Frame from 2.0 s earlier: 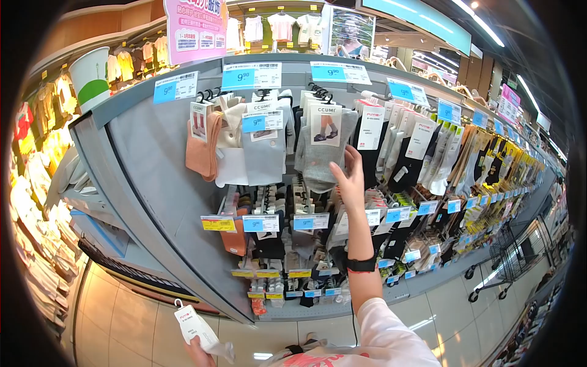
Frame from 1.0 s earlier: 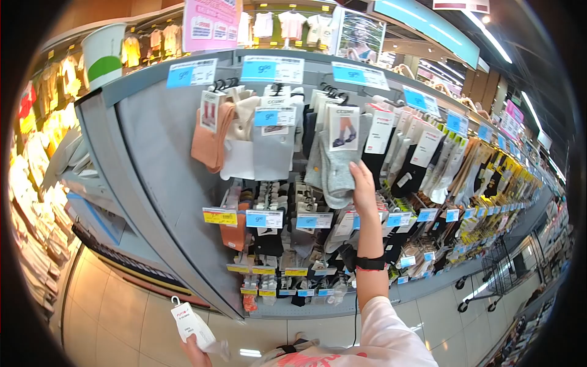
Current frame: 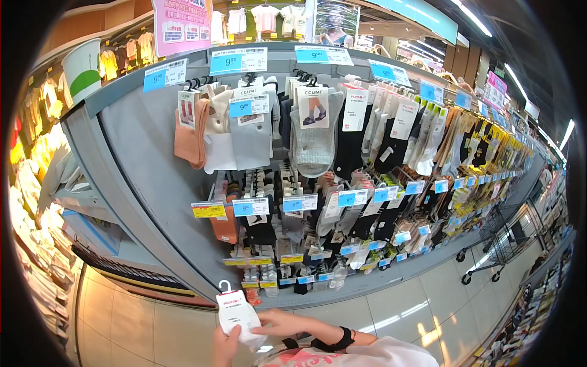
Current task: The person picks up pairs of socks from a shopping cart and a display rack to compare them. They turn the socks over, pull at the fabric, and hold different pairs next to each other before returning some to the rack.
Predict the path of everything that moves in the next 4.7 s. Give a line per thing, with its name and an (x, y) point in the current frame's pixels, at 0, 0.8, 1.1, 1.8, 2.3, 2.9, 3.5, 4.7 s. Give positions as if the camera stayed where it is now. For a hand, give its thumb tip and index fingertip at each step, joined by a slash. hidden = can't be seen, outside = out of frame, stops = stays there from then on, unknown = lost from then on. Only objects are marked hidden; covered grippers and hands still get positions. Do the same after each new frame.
white socks with FUYI label: (240, 323) (258, 312) (277, 314) (302, 332) (322, 343) outside outside outside
left hand: (237, 328)/(237, 320) (251, 359)/(248, 349) (254, 351)/(258, 348) (273, 363)/(278, 358) outside/(297, 365) outside outside outside
right hand: (255, 328)/(249, 322) (266, 319)/(260, 311) (289, 314)/(283, 306) (315, 334)/(309, 329) (335, 348)/(326, 341) outside outside outside

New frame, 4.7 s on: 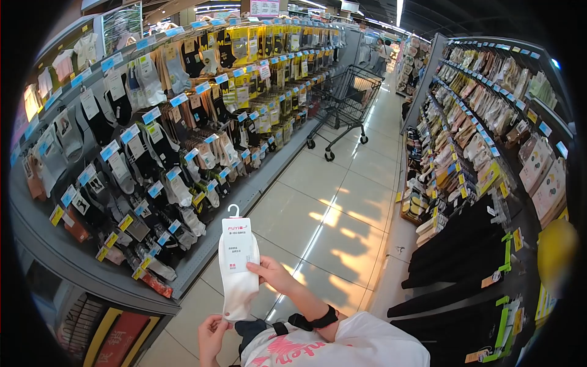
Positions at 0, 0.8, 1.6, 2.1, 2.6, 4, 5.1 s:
white socks with FUYI label: (239, 268) (255, 273) (273, 271) (282, 264) (274, 271) (245, 309) (205, 310)
left hand: (225, 322)/(226, 319) (241, 331)/(245, 335) (260, 336)/(263, 336) (262, 328)/(267, 331) (276, 326)/(266, 310) (253, 319)/(252, 311) (196, 313)/(199, 304)
right hand: (250, 262)/(242, 263) (264, 267)/(257, 265) (282, 265)/(276, 256) (289, 260)/(283, 252) (286, 270)/(277, 265) (260, 317)/(247, 308) (264, 320)/(250, 313)

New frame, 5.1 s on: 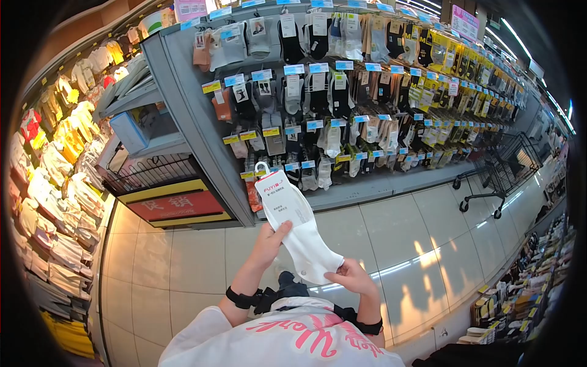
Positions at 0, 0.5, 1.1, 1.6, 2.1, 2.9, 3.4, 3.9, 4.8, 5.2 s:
white socks with FUYI label: (295, 228) (302, 223) (329, 192) (346, 154) (327, 133) (328, 102) (336, 53) (328, 53) (331, 45) (381, 43)
left hand: (289, 222)/(295, 219) (295, 217)/(301, 213) (324, 193)/(326, 189) (337, 153)/(341, 154) (321, 134)/(323, 136) (317, 120)/(317, 120) (274, 126)/(276, 128) (258, 135)/(261, 136) (262, 142)/(264, 144) (276, 142)/(278, 144)
right hand: (327, 274)/(323, 261) (338, 276)/(332, 265) (352, 243)/(350, 230) (348, 172)/(347, 162) (333, 141)/(330, 138) (335, 94)/(332, 94) (341, 52)/(339, 51) (333, 49)/(332, 47) (338, 40)/(336, 38) (381, 37)/(374, 36)

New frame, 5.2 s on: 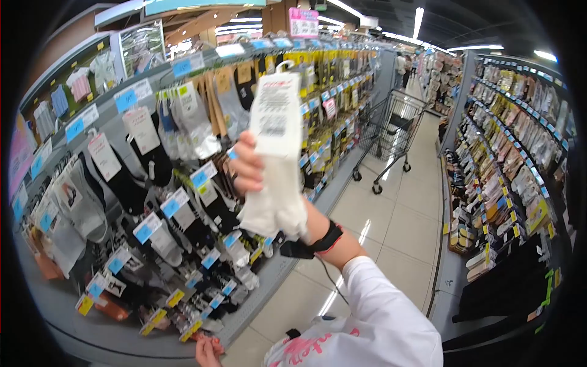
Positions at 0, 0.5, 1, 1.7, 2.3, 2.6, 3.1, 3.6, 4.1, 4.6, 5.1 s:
white socks with FUYI label: (275, 151) (290, 164) (252, 170) (226, 192) (240, 192) (232, 203) (242, 246) (212, 345) (214, 366) outside outside
left hand: (208, 343)/(211, 340) (210, 344)/(214, 343) (205, 354)/(210, 352) (208, 348)/(214, 347) (205, 349)/(209, 347) (203, 349)/(207, 348) (202, 353)/(206, 351) (234, 357)/(225, 348) outside/(220, 362) outside outside
right hand: (268, 135)/(257, 143) (287, 138)/(271, 153) (252, 147)/(237, 168) (232, 173)/(222, 172) (248, 173)/(239, 175) (243, 196)/(238, 186) (249, 253)/(244, 238) (227, 345)/(217, 343) (224, 363)/(212, 362) outside outside

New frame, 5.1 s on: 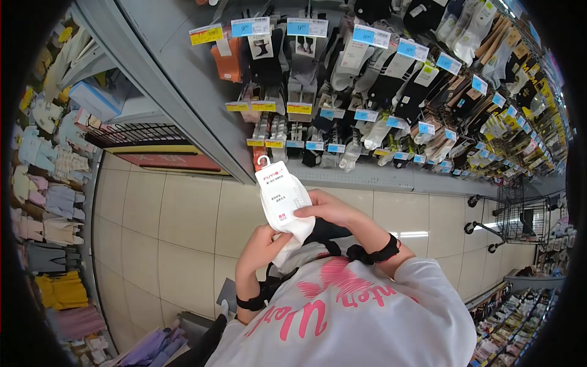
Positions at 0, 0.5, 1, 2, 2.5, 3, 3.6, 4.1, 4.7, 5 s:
white socks with FUYI label: (287, 211) (273, 222) (313, 253) (388, 322) (339, 352) (344, 357) (405, 365) (455, 348) (473, 339) (484, 328)
left hand: (288, 237)/(292, 229) (284, 238)/(284, 224) (292, 237)/(302, 231) (387, 323)/(383, 318) (328, 360)/(321, 352) (328, 360)/(323, 352) outside/(392, 362) (452, 352)/(456, 344) (476, 344)/(476, 340) (488, 331)/(487, 328)
right hand: (295, 214)/(285, 208) (287, 231)/(278, 228) (334, 260)/(329, 253) (402, 336)/(392, 328) (382, 345)/(375, 338) (384, 353)/(383, 347) (425, 366)/(432, 360) (456, 359)/(461, 351) (470, 348)/(475, 339) (480, 339)/(481, 330)

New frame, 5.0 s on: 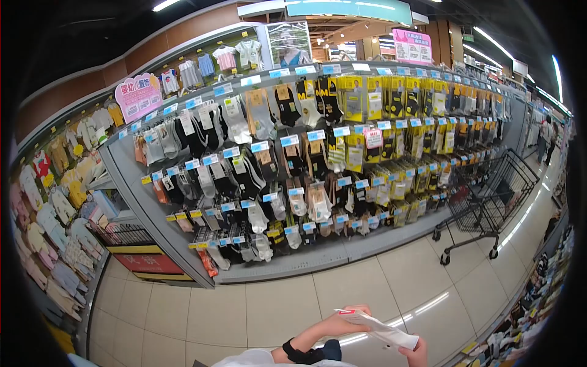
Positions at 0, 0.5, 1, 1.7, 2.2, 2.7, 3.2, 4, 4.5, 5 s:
white socks with FUYI label: (376, 328) (338, 262) (297, 244) (255, 188) (257, 178) (239, 173) (215, 172) (218, 159) (222, 160) (229, 166)
left hand: (370, 326)/(367, 322) (331, 265)/(331, 256) (290, 244)/(289, 239) (258, 189)/(255, 189) (247, 173)/(248, 172) (201, 162)/(200, 159) (193, 166)/(191, 157) (191, 145)/(185, 140) (188, 145)/(192, 144) (186, 147)/(187, 142)
right hand: (400, 348)/(404, 337) (372, 280)/(376, 273) (323, 248)/(327, 244) (276, 194)/(269, 191) (261, 181)/(260, 183) (240, 171)/(239, 172) (218, 169)/(217, 170) (219, 157)/(219, 158) (223, 161)/(223, 161) (230, 166)/(230, 165)

